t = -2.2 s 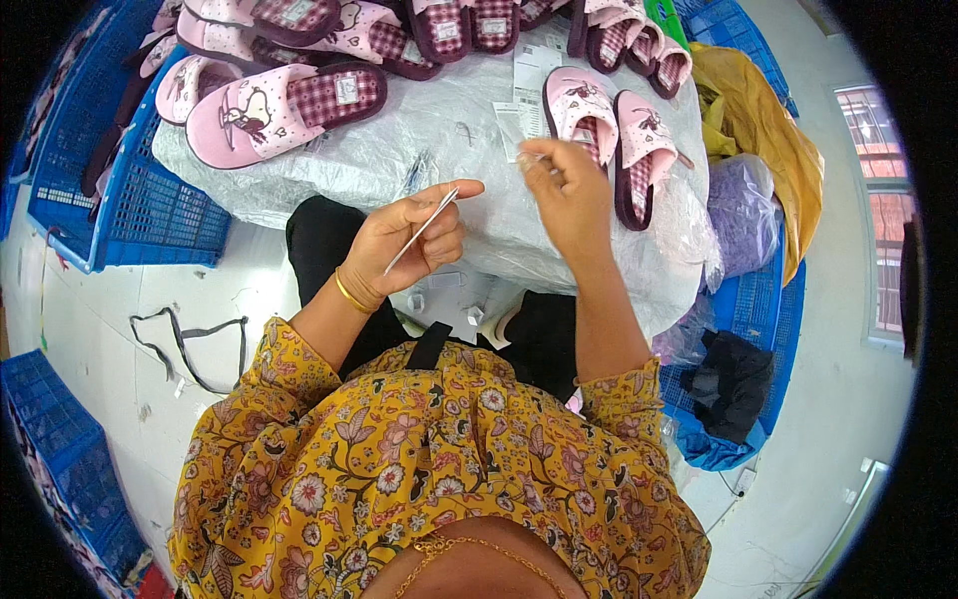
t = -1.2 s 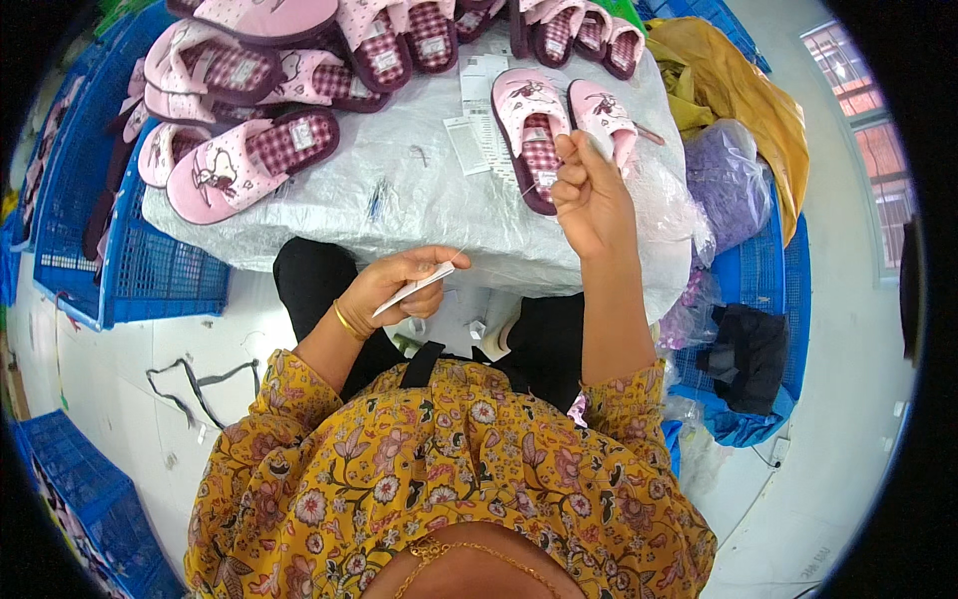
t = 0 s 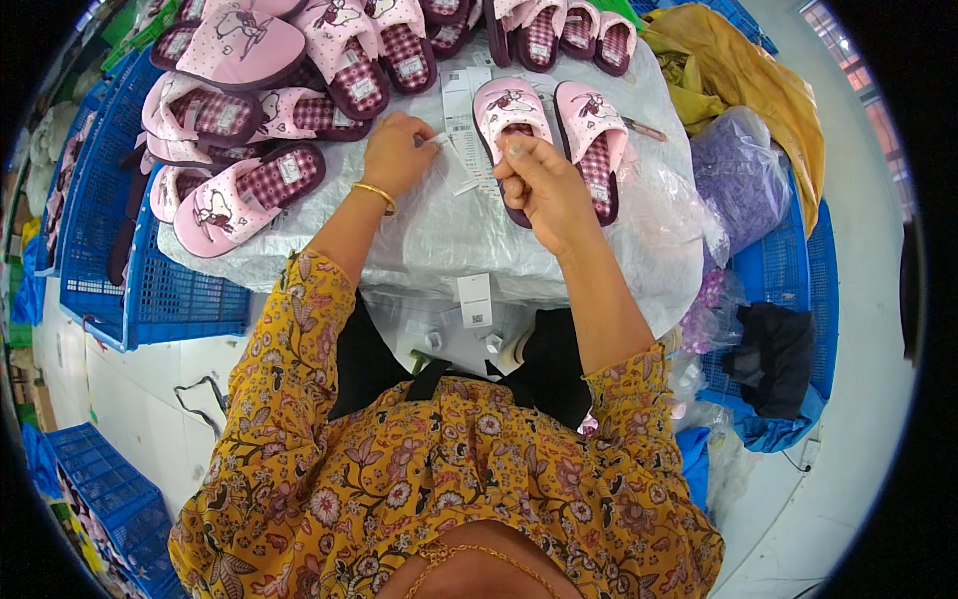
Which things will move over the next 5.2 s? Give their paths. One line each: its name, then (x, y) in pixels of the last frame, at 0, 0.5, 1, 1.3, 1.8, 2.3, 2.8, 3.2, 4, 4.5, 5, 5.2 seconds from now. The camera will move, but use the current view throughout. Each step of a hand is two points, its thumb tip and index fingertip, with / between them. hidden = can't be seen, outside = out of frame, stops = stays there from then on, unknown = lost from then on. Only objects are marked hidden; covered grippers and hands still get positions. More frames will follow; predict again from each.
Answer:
bundle of white and pink hang tags: (474, 301) (471, 305) (456, 305) (457, 308) (473, 313) (522, 320) (532, 324) (543, 324) (526, 322) (564, 306) (553, 307) (554, 307)
small white label: (439, 139) (449, 170) (457, 183) (465, 203) (482, 266) hidden hidden hidden hidden hidden hidden hidden
small white label: hidden (521, 146) (521, 146) (521, 146) (521, 146) (514, 143) (536, 160) (547, 211) hidden hidden hidden hidden
left hand: (435, 144)/(428, 133) (435, 173)/(435, 164) (443, 191)/(446, 178) (451, 199)/(455, 196) (488, 228)/(486, 225) (505, 146)/(491, 138) (527, 163)/(520, 148) (528, 219)/(534, 201) (536, 240)/(532, 233) (585, 144)/(600, 140) (550, 141)/(561, 144) (553, 145)/(561, 144)
right hand: (513, 149)/(499, 151) (453, 180)/(464, 159) (454, 193)/(463, 170) (464, 210)/(469, 194) (494, 241)/(501, 224) (534, 244)/(530, 233) (558, 237)/(564, 229) (535, 233)/(555, 200) (542, 261)/(545, 249) (598, 159)/(596, 157) (568, 170)/(580, 163) (569, 170)/(581, 163)

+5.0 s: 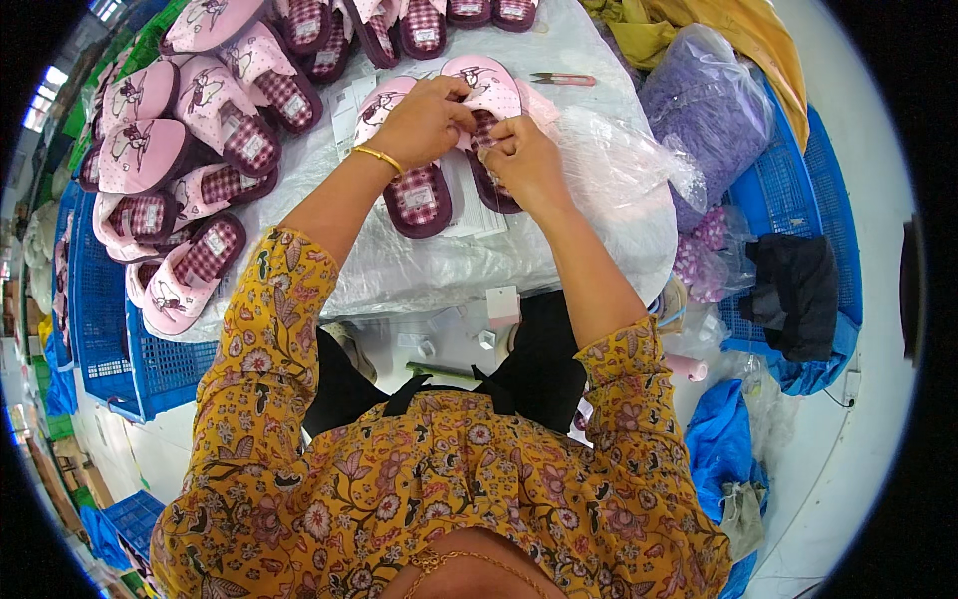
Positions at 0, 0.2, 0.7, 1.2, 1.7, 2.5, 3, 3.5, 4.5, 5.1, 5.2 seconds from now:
bundle of white and pink hang tags: (503, 305) (504, 305) (503, 304) (504, 305) (506, 305) (485, 218) (478, 239) (472, 238) (471, 235) (476, 218) (475, 216)
left hand: (453, 128)/(468, 127) (459, 132)/(469, 127) (460, 138)/(467, 131) (460, 137)/(471, 130) (462, 135)/(470, 129) (414, 124)/(415, 115) (416, 164)/(426, 154) (424, 165)/(434, 146) (427, 160)/(433, 146) (404, 121)/(400, 121) (403, 119)/(400, 120)
right hand: (482, 153)/(496, 140) (483, 153)/(497, 140) (480, 153)/(494, 140) (482, 153)/(492, 142) (477, 145)/(494, 139) (451, 142)/(449, 129) (448, 171)/(441, 151) (455, 164)/(441, 146) (450, 157)/(442, 143) (503, 192)/(505, 169) (502, 197)/(505, 173)

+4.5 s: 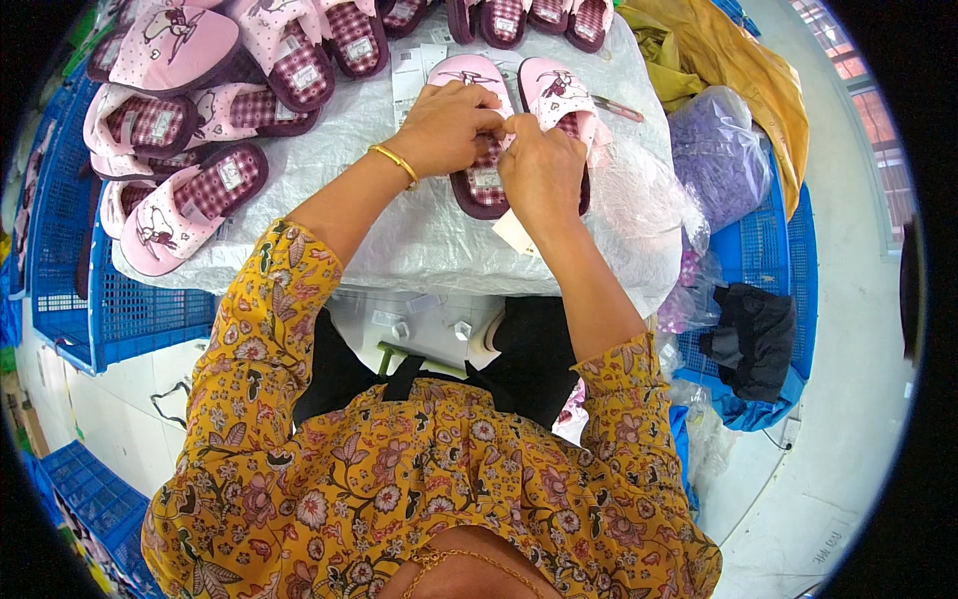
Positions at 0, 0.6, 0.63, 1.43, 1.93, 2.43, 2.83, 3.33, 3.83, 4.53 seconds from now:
pink slipper with plaid insole: (473, 136) (482, 138) (482, 138) (482, 138) (482, 138) (482, 138) (482, 138) (482, 138) (479, 133) outside
pink slipper with plaid insole: (558, 121) (558, 121) (558, 121) (558, 121) (558, 121) (558, 121) (558, 121) (558, 121) (570, 124) outside
bundle of white and pink hang tags: (515, 231) (529, 216) (529, 214) (520, 208) (538, 200) (537, 208) (534, 210) (535, 211) (534, 198) (637, 67)
left hand: (485, 146)/(493, 134) (477, 101)/(470, 100) (477, 100)/(469, 99) (504, 122)/(505, 111) (526, 152)/(533, 148) (531, 160)/(534, 146) (527, 163)/(524, 157) (525, 166)/(523, 165) (422, 147)/(420, 131) (407, 151)/(402, 135)
right hand: (513, 151)/(512, 135) (560, 199)/(569, 179) (559, 203)/(568, 183) (551, 181)/(556, 180) (545, 167)/(555, 162) (541, 168)/(548, 161) (535, 171)/(543, 167) (532, 177)/(538, 172) (513, 145)/(545, 105) outside

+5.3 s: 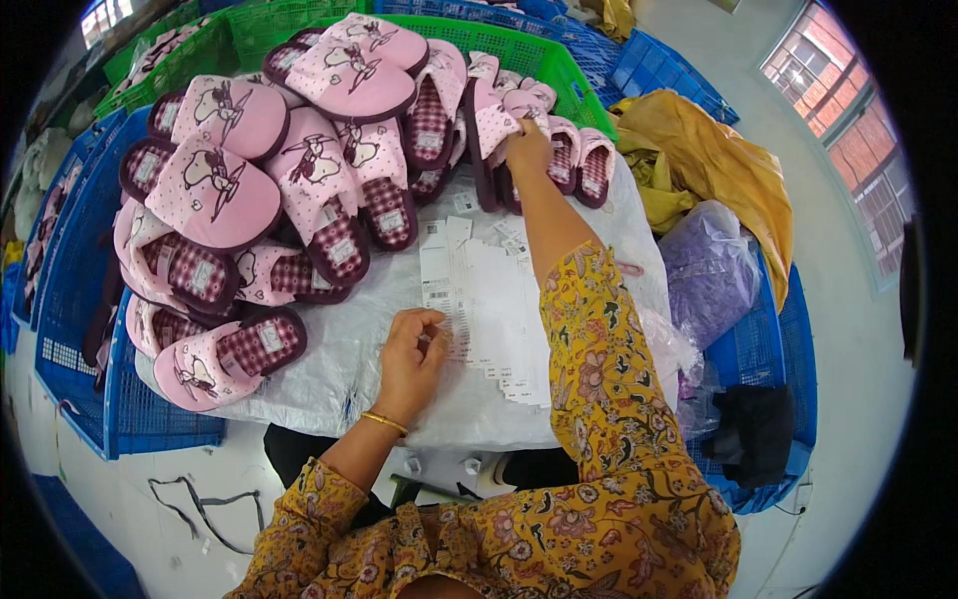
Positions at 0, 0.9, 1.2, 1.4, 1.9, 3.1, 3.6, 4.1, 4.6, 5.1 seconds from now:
pale pink hang tag: hidden hidden hidden hidden (570, 262) (490, 421) (501, 395) (510, 362) (599, 348) (606, 358)
left hand: (444, 336)/(439, 320) (311, 305)/(316, 294) (312, 312)/(317, 299) (312, 311)/(316, 299) (310, 309)/(315, 297) (491, 395)/(490, 378) (498, 387)/(499, 384) (508, 357)/(505, 356) (604, 346)/(599, 338) (601, 356)/(601, 349)
right hand: (509, 131)/(516, 121) (404, 355)/(415, 307) (559, 296)/(567, 280) (585, 281)/(591, 269) (576, 278)/(584, 275) (512, 434)/(523, 432) (562, 316)/(568, 302) (572, 361)/(571, 355) (500, 469)/(498, 463) (552, 503)/(552, 491)

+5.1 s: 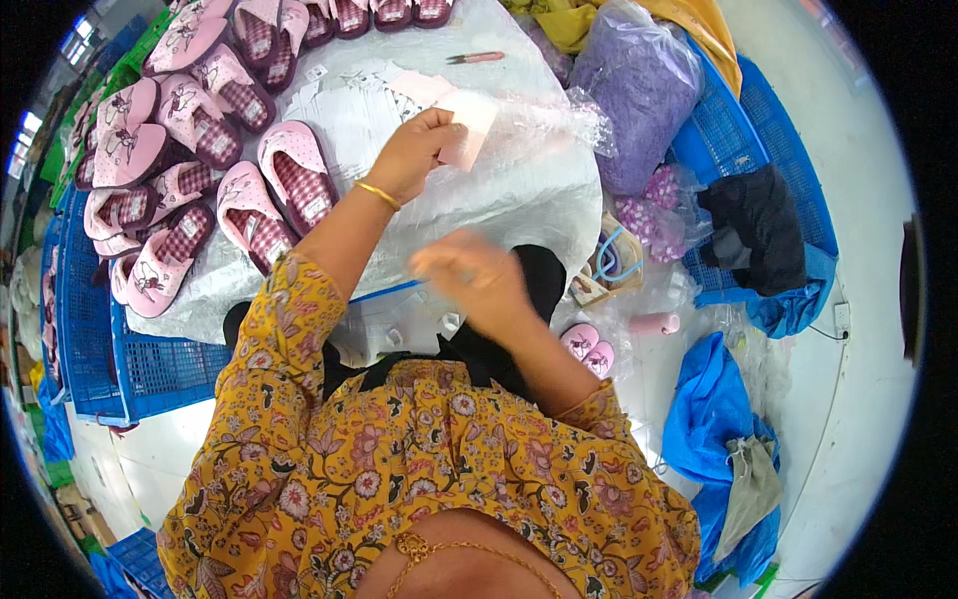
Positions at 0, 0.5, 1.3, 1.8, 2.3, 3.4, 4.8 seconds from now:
pale pink hang tag: (469, 132) (457, 155) (452, 187) (411, 293) hidden hidden (430, 243)
thin tag string: hidden (479, 311) (478, 317) (447, 270) (427, 257) hidden hidden
left hand: (458, 129)/(461, 126) (439, 159)/(442, 153) (435, 199)/(453, 185) (430, 266)/(436, 266) (415, 257)/(412, 254) (385, 196)/(375, 169) (378, 137)/(370, 148)
right hand: (421, 278)/(415, 264) (463, 211)/(473, 197) (475, 215)/(483, 212) (446, 279)/(454, 268) (432, 264)/(434, 246) (407, 147)/(423, 147) (398, 127)/(403, 130)

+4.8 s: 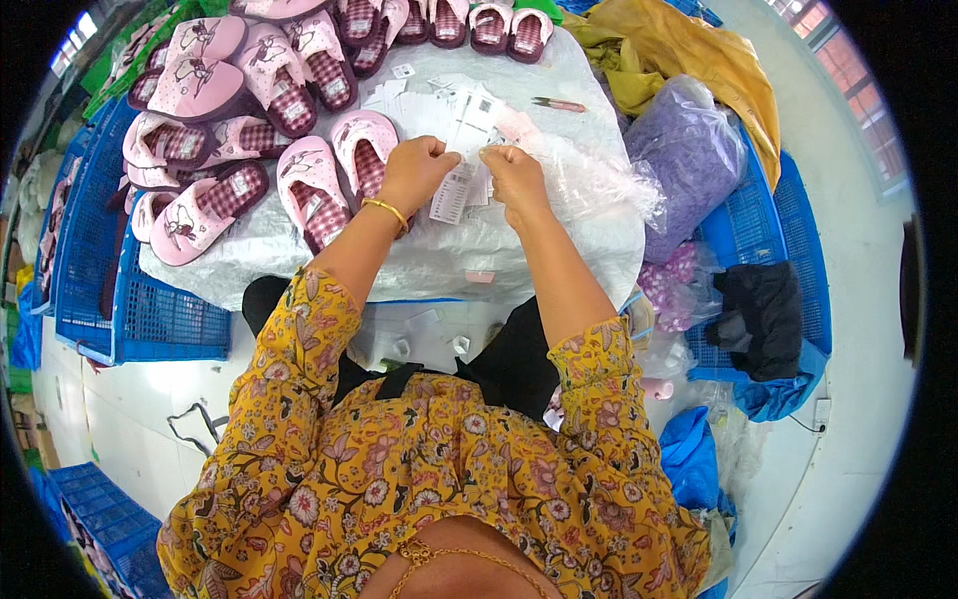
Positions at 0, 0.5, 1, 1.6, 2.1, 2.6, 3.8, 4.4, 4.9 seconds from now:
pale pink hang tag: (481, 270) (467, 274) (451, 279) (505, 293) hidden hidden hidden hidden hidden
long white barcode label: (463, 157) (417, 141) (468, 184) (500, 247) (489, 271) (471, 277) (504, 263) (484, 301) (467, 303)
left hand: (459, 155)/(446, 163) (425, 123)/(409, 143) (459, 211)/(451, 211) (477, 274)/(485, 260) (489, 281)/(492, 260) (486, 255)/(485, 253) (486, 264)/(487, 258) (487, 289)/(481, 296) (483, 267)/(476, 270)
right hand: (480, 152)/(481, 156) (472, 161)/(475, 157) (483, 191)/(489, 188) (504, 267)/(507, 248) (507, 279)/(510, 263) (505, 260)/(502, 258) (496, 278)/(506, 257) (481, 309)/(495, 296) (484, 283)/(486, 275)

